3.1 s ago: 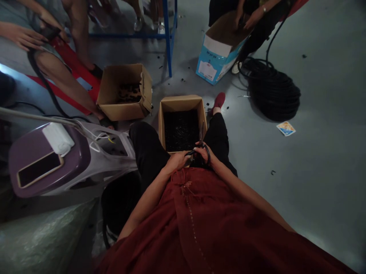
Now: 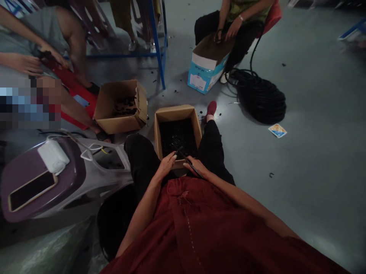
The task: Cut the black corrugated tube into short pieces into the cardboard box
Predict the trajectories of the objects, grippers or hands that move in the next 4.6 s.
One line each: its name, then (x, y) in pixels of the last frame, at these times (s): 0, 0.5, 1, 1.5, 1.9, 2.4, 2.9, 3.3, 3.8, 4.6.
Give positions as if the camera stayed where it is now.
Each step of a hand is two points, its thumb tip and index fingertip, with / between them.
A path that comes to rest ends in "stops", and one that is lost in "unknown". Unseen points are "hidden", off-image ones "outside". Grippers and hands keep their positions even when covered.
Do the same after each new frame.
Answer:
black-handled scissors: (188, 161) (187, 155) (193, 152) (191, 148) (195, 146) (193, 149) (189, 160) stops
black corrugated tube: hidden (182, 159) (176, 155) (182, 158) (181, 158) (174, 151) (175, 151) (177, 153) stops
right hand: (184, 164)/(185, 162) (186, 161)/(187, 160) (189, 157)/(190, 159) (183, 154)/(185, 150) (186, 151)/(189, 147) (189, 156)/(191, 156) (185, 167)/(186, 162) (185, 167)/(187, 161) (187, 165)/(188, 165) (188, 165)/(188, 164)

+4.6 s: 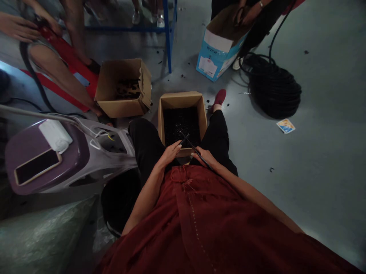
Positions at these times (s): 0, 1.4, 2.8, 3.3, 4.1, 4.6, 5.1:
black-handled scissors: (193, 148) (197, 136) (199, 135) (195, 146) (194, 149) stops
black corrugated tube: (183, 141) (185, 148) (180, 138) (179, 138) (182, 140) stops
left hand: (182, 145)/(184, 141) (185, 153)/(185, 150) (178, 143)/(180, 147) (177, 143)/(179, 147) (179, 145)/(179, 151) (181, 146)/(183, 144) (181, 146)/(184, 144)
right hand: (192, 154)/(193, 153) (191, 144)/(193, 139) (193, 143)/(196, 141) (193, 155)/(195, 153) stops

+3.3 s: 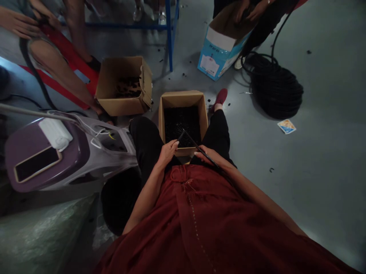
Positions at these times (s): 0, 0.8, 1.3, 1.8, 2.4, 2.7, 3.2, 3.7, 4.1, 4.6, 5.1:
black corrugated tube: (180, 137) (183, 139) (184, 140) (184, 141) (185, 142) (185, 143) (185, 143) (185, 143) (183, 141) (181, 140) (180, 139)
left hand: (178, 142)/(179, 146) (180, 144)/(180, 151) (182, 145)/(184, 143) (182, 145)/(185, 143) (184, 146)/(186, 145) (184, 147)/(186, 144) (184, 146)/(186, 145) (183, 146)/(186, 145) (183, 145)/(185, 145) (179, 147)/(182, 141) (180, 142)/(181, 143)

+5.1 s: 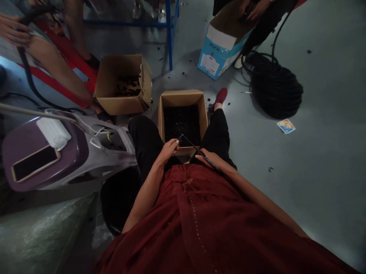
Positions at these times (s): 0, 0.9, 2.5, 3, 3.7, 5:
black-handled scissors: (197, 149) (195, 152) (192, 149) (192, 149) hidden (199, 131)
left hand: (179, 141)/(181, 142) (182, 143)/(184, 142) (184, 144)/(186, 145) (184, 144)/(186, 144) (180, 144)/(184, 140) (183, 134)/(182, 130)

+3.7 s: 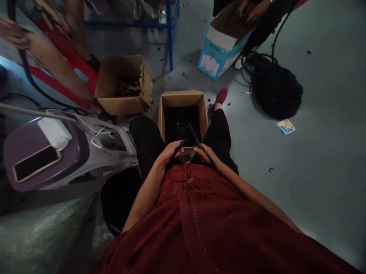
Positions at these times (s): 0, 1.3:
left hand: (180, 144)/(184, 140) (183, 134)/(182, 130)

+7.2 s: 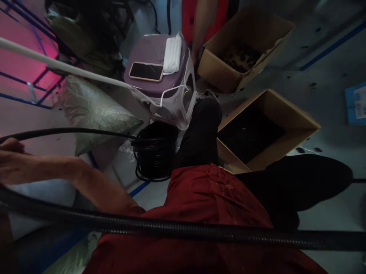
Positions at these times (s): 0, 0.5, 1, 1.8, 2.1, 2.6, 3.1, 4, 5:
black-handled scissors: hidden hidden outside outside outside (330, 144) (344, 127) (361, 113) (315, 114)
black corrugated tube: (174, 161) (177, 167) (214, 153) (242, 157) (232, 166) (282, 147) (282, 139) (314, 112) (298, 86)

